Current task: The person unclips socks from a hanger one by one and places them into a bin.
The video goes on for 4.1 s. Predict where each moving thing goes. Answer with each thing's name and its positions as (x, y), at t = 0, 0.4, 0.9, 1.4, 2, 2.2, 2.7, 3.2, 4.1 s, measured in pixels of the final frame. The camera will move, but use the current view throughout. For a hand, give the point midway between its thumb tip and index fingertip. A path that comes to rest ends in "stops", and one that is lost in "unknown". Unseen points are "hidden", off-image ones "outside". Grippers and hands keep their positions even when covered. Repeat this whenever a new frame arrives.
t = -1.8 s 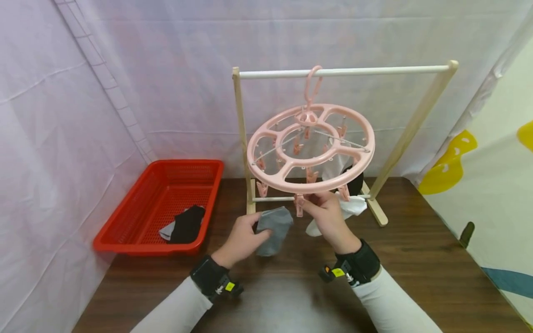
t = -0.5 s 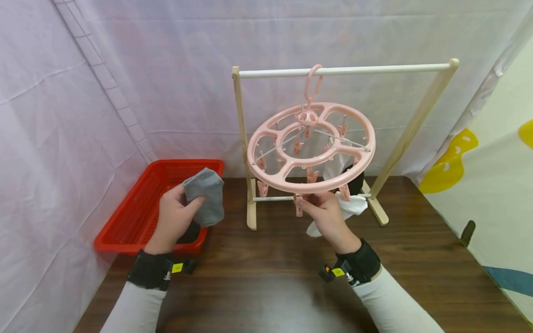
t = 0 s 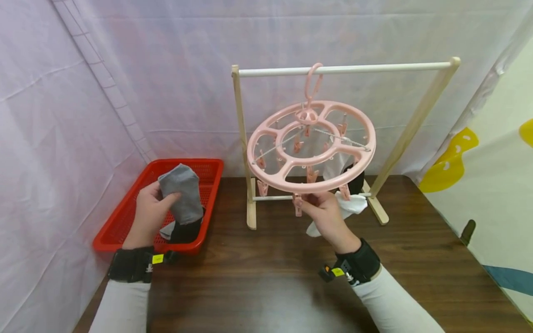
gray sock: (184, 193) (186, 202) (187, 222) stops
left hand: (180, 187) (185, 195) (176, 190) (189, 189) (250, 193) (272, 191) (296, 187) (287, 187) (284, 184)
right hand: (294, 198) (293, 199) (292, 200) (292, 200) (291, 200) (291, 200) (289, 196) (288, 199) (309, 213)

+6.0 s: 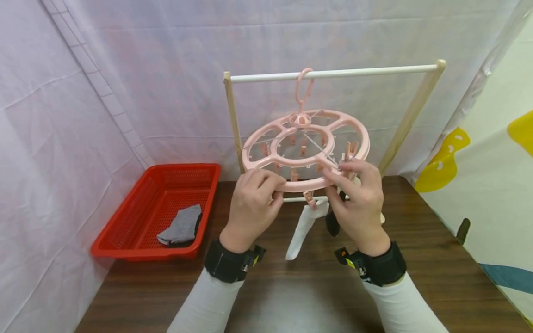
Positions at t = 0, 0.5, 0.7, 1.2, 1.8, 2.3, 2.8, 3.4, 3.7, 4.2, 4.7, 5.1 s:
white sock: (304, 226) (304, 226) (304, 226) (304, 226) (304, 226) (304, 226) (304, 226) (288, 221) (290, 222) (290, 226) stops
left hand: (279, 185) (279, 184) (276, 183) (270, 181) (261, 177) (260, 180) (267, 207) (289, 219) (288, 221) (288, 225) stops
right hand: (323, 177) (323, 177) (329, 175) (335, 172) (332, 173) (329, 174) (329, 174) (329, 174) (330, 175) (334, 176) (309, 213) (298, 211)

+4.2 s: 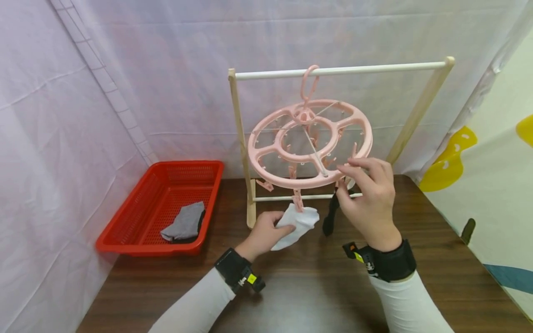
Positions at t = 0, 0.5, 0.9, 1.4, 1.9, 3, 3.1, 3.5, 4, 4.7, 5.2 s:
white sock: (296, 224) (294, 224) (293, 226) (294, 227) (294, 227) (292, 224) (288, 225) (277, 227) (260, 223) (211, 199) (189, 201)
left hand: (292, 223) (292, 224) (293, 226) (294, 227) (294, 226) (288, 225) (286, 225) (275, 226) (259, 222) (210, 190) (188, 190)
right hand: (338, 174) (313, 211) (302, 209) (291, 201) (292, 199) (298, 196) (298, 196) (298, 196) (297, 196) (296, 197) (292, 199)

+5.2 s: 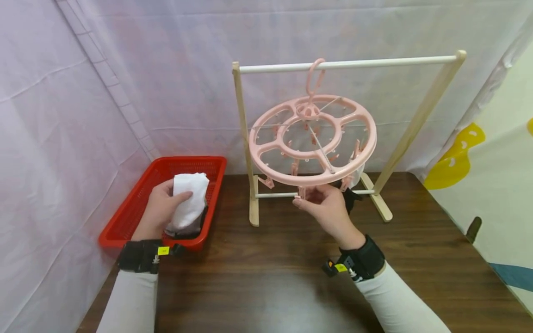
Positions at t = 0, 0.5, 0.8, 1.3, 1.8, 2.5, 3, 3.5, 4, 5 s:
white sock: (191, 198) (193, 209) (206, 205) stops
left hand: (190, 186) (190, 195) (193, 194) (195, 190) (225, 184) (290, 175) (288, 172) stops
right hand: (295, 197) (295, 197) (295, 197) (295, 197) (296, 196) (298, 194) (299, 194) (307, 199) (354, 167) (338, 170)

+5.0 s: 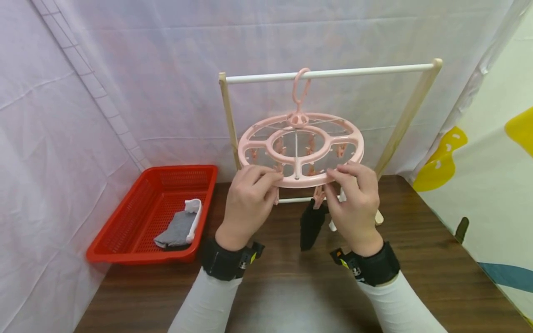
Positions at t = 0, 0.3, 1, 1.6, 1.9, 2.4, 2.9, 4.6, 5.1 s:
black sock: (311, 225) (311, 225) (311, 225) (311, 225) (311, 225) (311, 225) (311, 225) (290, 220) (288, 220)
left hand: (275, 178) (277, 179) (277, 179) (263, 173) (257, 171) (253, 182) (278, 199) (290, 217) (290, 218)
right hand: (325, 175) (321, 178) (328, 173) (335, 171) (333, 171) (332, 171) (332, 171) (302, 211) (295, 203)

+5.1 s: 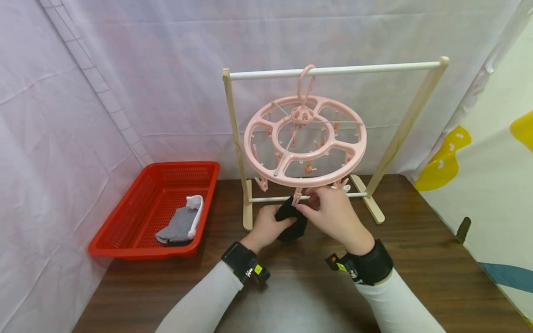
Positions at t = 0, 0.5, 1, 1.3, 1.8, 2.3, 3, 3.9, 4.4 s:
black sock: (292, 219) (294, 221) (294, 222) (295, 223) (297, 226) (283, 239) (247, 241) (169, 207) (177, 217)
left hand: (292, 216) (293, 218) (293, 218) (294, 217) (295, 223) (283, 233) (248, 229) (163, 187) (170, 206)

